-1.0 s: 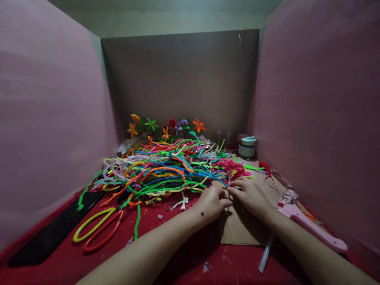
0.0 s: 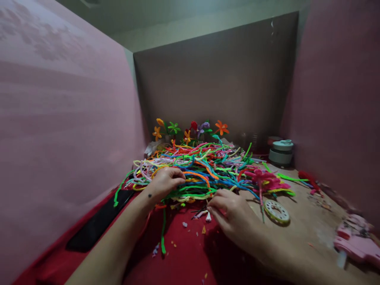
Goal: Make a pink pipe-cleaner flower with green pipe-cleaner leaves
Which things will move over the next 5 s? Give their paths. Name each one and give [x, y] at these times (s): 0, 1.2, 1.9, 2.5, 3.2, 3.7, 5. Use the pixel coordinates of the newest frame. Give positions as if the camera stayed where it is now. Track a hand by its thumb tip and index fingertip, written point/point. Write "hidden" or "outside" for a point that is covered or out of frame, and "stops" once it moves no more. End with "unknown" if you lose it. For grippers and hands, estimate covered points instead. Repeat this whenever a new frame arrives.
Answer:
left hand: [184, 180]/[186, 182] [185, 178]/[190, 172] [188, 164]/[194, 152] [189, 157]/[192, 148] [187, 172]/[193, 154] [186, 168]/[195, 159] [200, 181]/[205, 176]
right hand: [211, 206]/[209, 214] [212, 223]/[209, 228] [212, 229]/[208, 232] stops

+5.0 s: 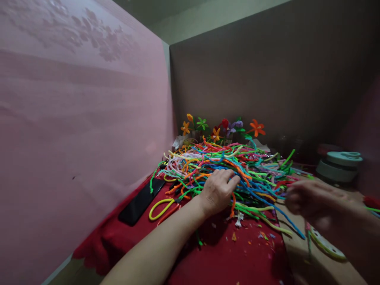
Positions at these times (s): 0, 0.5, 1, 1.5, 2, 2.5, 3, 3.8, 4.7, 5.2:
curved green pipe cleaner: hidden hidden hidden [208, 183] [227, 158] [250, 166] [250, 194] [214, 182] [219, 179] [236, 176]
long green pipe cleaner: hidden hidden hidden hidden hidden hidden hidden [172, 175] [192, 170] [208, 166]
left hand: [234, 185]/[238, 180] [173, 156]/[177, 151] [175, 172]/[176, 170] [171, 162]/[170, 166] [175, 161]/[172, 161] [210, 183]/[212, 180] [189, 166]/[190, 167] [173, 165]/[169, 162] unknown

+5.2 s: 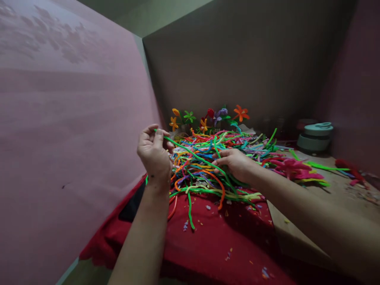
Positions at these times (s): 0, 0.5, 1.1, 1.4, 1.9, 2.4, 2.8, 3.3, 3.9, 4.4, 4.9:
curved green pipe cleaner: [221, 161] [225, 168] [243, 167] [246, 169] [256, 160] [245, 163] [223, 171] [214, 176] [214, 176] [214, 176] hidden
long green pipe cleaner: [193, 154] [199, 153] [222, 162] [218, 164] [197, 153] [173, 140] [162, 133] [161, 134] [166, 137] [165, 139] [197, 148]
green pipe cleaner: hidden hidden hidden hidden hidden hidden hidden [200, 185] [216, 158] [223, 154] [220, 158]
left hand: [163, 130]/[159, 128] [178, 135]/[173, 134] [221, 154]/[222, 161] [223, 160]/[220, 158] [199, 152]/[198, 151] [177, 145]/[176, 148] [167, 142]/[169, 145] [166, 142]/[168, 144] [169, 144]/[171, 145] [168, 145]/[168, 145] [197, 152]/[197, 152]
right hand: [215, 163]/[214, 158] [218, 171]/[215, 162] [237, 167]/[229, 165] [243, 169]/[234, 166] [253, 164]/[244, 163] [241, 168]/[241, 168] [222, 178]/[219, 178] [200, 192]/[202, 195] [212, 152]/[216, 153] [221, 154]/[225, 153] [218, 162]/[221, 162]

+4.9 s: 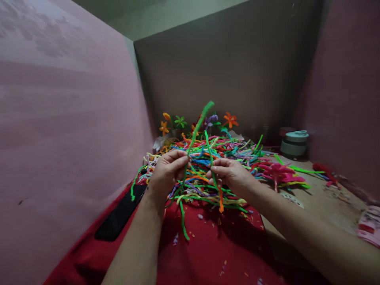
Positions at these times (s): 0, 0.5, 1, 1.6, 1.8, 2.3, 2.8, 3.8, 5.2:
long green pipe cleaner: [189, 154] [202, 174] [188, 159] [215, 175] [217, 174] [218, 177] [215, 176] [209, 178] [224, 180]
green pipe cleaner: [212, 164] [207, 168] [190, 158] [216, 174] [218, 175] [220, 178] [219, 178] [214, 175] [226, 180]
left hand: [189, 158]/[188, 158] [209, 171]/[207, 173] [191, 159]/[186, 159] [219, 174]/[216, 176] [220, 174]/[216, 181] [220, 175]/[216, 181] [218, 174]/[216, 177] [212, 177]/[211, 173] [228, 182]/[226, 180]
right hand: [210, 168]/[213, 167] [209, 178]/[208, 176] [216, 186]/[210, 176] [220, 180]/[218, 179] [224, 181]/[220, 178] [225, 189]/[219, 183] [224, 191]/[221, 190] [224, 181]/[219, 181] [225, 182]/[226, 185]

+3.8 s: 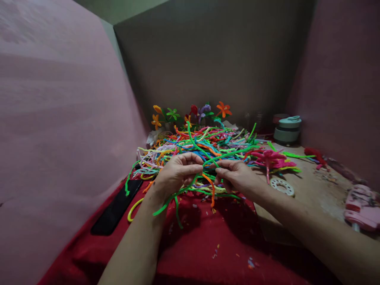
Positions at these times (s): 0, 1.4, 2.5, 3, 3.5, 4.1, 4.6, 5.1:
long green pipe cleaner: [201, 169] [215, 169] [217, 176] [216, 206] [215, 207] [221, 193] [212, 190] [208, 189]
green pipe cleaner: [205, 165] [217, 169] [215, 176] [212, 203] [212, 203] [215, 190] [210, 191] [208, 190]
left hand: [203, 167]/[202, 163] [218, 171]/[217, 170] [212, 168]/[214, 163] [216, 162]/[206, 141] [206, 155]/[199, 135] [188, 148]/[201, 149] [181, 146]/[189, 146] [183, 147]/[190, 146]
right hand: [216, 170]/[211, 171] [216, 171]/[217, 174] [219, 177]/[219, 175] [220, 210]/[220, 212] [219, 212]/[223, 207] [208, 197]/[216, 192] [210, 189]/[203, 198] [206, 186]/[201, 200]

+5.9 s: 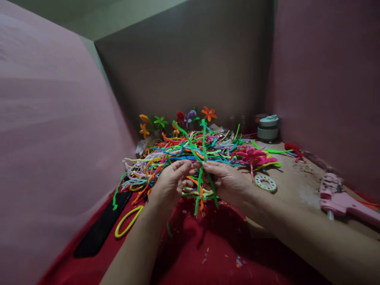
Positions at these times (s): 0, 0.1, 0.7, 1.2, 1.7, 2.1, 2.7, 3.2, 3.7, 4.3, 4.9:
long green pipe cleaner: [202, 163] [203, 162] [205, 166] [205, 166] [205, 167] [204, 170] [204, 168] [206, 165] [209, 166] [210, 166] [213, 166]
green pipe cleaner: [204, 164] [205, 163] [207, 168] [206, 169] [206, 169] [205, 171] [206, 169] [210, 166] [212, 167] stops
left hand: [192, 164]/[193, 164] [198, 168]/[197, 167] [201, 173]/[201, 172] [205, 171]/[204, 172] [206, 173]/[208, 168] [204, 171]/[207, 172] [205, 168]/[205, 171] [208, 175]/[210, 178] [217, 181]/[213, 170] [210, 175]/[210, 175] [214, 179]/[215, 185]
right hand: [200, 166]/[199, 167] [201, 166]/[200, 164] [204, 165]/[205, 164] [204, 166]/[205, 165] [206, 166]/[204, 168] [204, 170]/[200, 173] [203, 167]/[202, 170] [204, 165]/[208, 167] [206, 163]/[208, 166] [208, 159]/[212, 161] [209, 157]/[215, 157]

